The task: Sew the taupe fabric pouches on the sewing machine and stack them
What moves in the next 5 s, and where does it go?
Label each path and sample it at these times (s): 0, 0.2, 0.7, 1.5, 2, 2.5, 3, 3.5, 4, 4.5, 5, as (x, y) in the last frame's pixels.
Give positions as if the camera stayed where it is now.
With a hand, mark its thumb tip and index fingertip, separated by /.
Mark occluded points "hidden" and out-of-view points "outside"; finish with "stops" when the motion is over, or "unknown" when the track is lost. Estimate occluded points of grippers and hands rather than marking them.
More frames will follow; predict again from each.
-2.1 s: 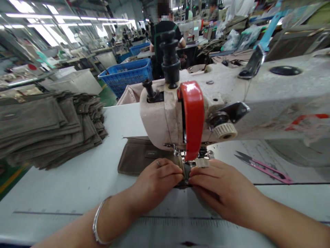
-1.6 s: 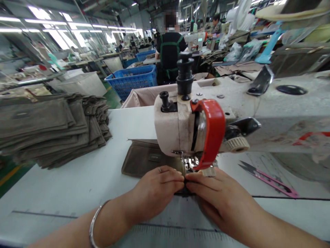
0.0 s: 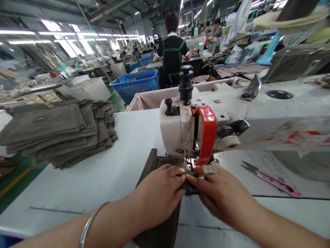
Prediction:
taupe fabric pouch: (160, 189) (160, 190) (163, 203) (169, 205) (173, 205) (172, 205) (171, 194) (168, 189) (168, 180) (169, 175) (169, 174)
left hand: (184, 190)/(189, 184) (185, 189)/(192, 180) (151, 186)/(146, 179) outside outside outside outside/(200, 229) (192, 244)/(193, 228) (183, 221)/(190, 224) (173, 210)/(185, 207) (185, 212)/(193, 206)
right hand: (203, 189)/(186, 177) (203, 188)/(187, 178) (191, 200)/(188, 185) outside outside outside outside unknown

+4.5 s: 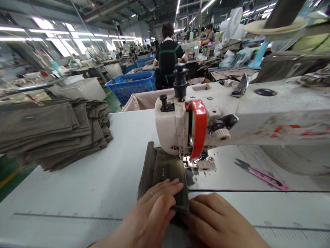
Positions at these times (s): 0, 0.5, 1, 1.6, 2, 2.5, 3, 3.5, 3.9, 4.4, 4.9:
taupe fabric pouch: (165, 174) (165, 173) (166, 175) (166, 175) (166, 174) (165, 165) (160, 150) (157, 138) (157, 137) (143, 163) (151, 183)
left hand: (169, 207)/(181, 203) (181, 209)/(189, 203) (173, 220)/(184, 219) (174, 220)/(183, 220) (173, 218)/(183, 221) (175, 202)/(188, 204) (177, 177)/(184, 178) (177, 162)/(182, 162) (175, 161)/(181, 162) (178, 180)/(182, 172) (182, 216)/(188, 195)
right hand: (192, 227)/(185, 219) (192, 221)/(185, 221) (200, 237)/(187, 228) (204, 241)/(189, 233) (202, 239)/(188, 224) (200, 217)/(185, 207) (197, 191)/(182, 182) (194, 178)/(183, 169) (194, 179)/(184, 168) (195, 179)/(184, 171) (200, 185)/(186, 183)

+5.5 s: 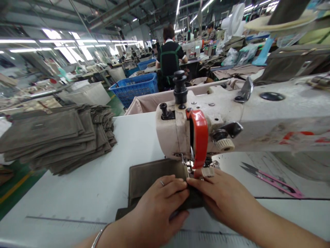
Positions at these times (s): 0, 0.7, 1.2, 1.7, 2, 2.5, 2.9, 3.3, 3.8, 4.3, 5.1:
taupe fabric pouch: (154, 180) (154, 167) (154, 166) (153, 154) (154, 159) (155, 159) (157, 161) (157, 159) (157, 152) (157, 152) hidden
left hand: (186, 212)/(193, 195) (180, 187)/(186, 180) (182, 187)/(190, 179) (175, 179)/(184, 173) (180, 182)/(187, 179) (180, 182)/(188, 178) (183, 183)/(189, 184) (184, 178)/(189, 179) (182, 169)/(185, 172) (182, 168)/(185, 169) unknown
right hand: (203, 188)/(187, 181) (208, 178)/(199, 179) (208, 179)/(200, 181) (201, 178)/(201, 178) (198, 185)/(190, 183) (196, 189)/(187, 179) (196, 186)/(188, 184) (197, 182)/(189, 182) (197, 173)/(188, 171) (195, 172)/(189, 172) unknown

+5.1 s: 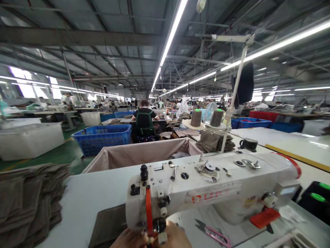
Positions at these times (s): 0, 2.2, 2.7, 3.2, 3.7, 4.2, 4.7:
taupe fabric pouch: (8, 196) outside outside outside hidden hidden outside

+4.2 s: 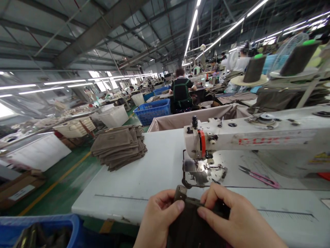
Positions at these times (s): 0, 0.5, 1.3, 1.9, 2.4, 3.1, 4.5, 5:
taupe fabric pouch: (192, 222) (172, 190) (176, 174) (176, 173) (177, 173) (178, 173) (179, 167) (179, 167)
left hand: (186, 203)/(185, 200) (185, 170)/(183, 169) (193, 174)/(200, 170) (193, 173)/(201, 170) (199, 192)/(200, 173) (195, 182)/(205, 177) unknown
right hand: (204, 210)/(209, 214) (189, 188)/(185, 188) (205, 183)/(197, 178) (205, 183)/(197, 180) (220, 183)/(208, 183) (209, 194)/(205, 195) (209, 190)/(204, 190) (210, 189)/(207, 191)

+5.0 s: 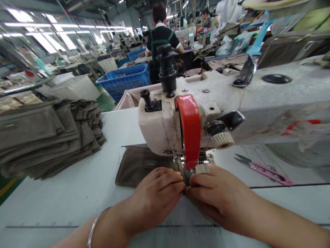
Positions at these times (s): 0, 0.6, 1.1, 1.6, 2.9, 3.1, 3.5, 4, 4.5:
taupe fabric pouch: (148, 167) (148, 159) (148, 146) (147, 144) (157, 209) (155, 208) (164, 206) stops
left hand: (179, 192)/(187, 188) (177, 185)/(183, 184) (176, 163)/(179, 165) (175, 158)/(178, 158) (143, 185)/(140, 173) (133, 196)/(137, 177) outside outside outside
right hand: (195, 198)/(190, 201) (195, 196)/(178, 186) (192, 181)/(181, 169) (191, 182)/(182, 171) (184, 189)/(183, 187) (183, 225)/(188, 224) outside outside outside

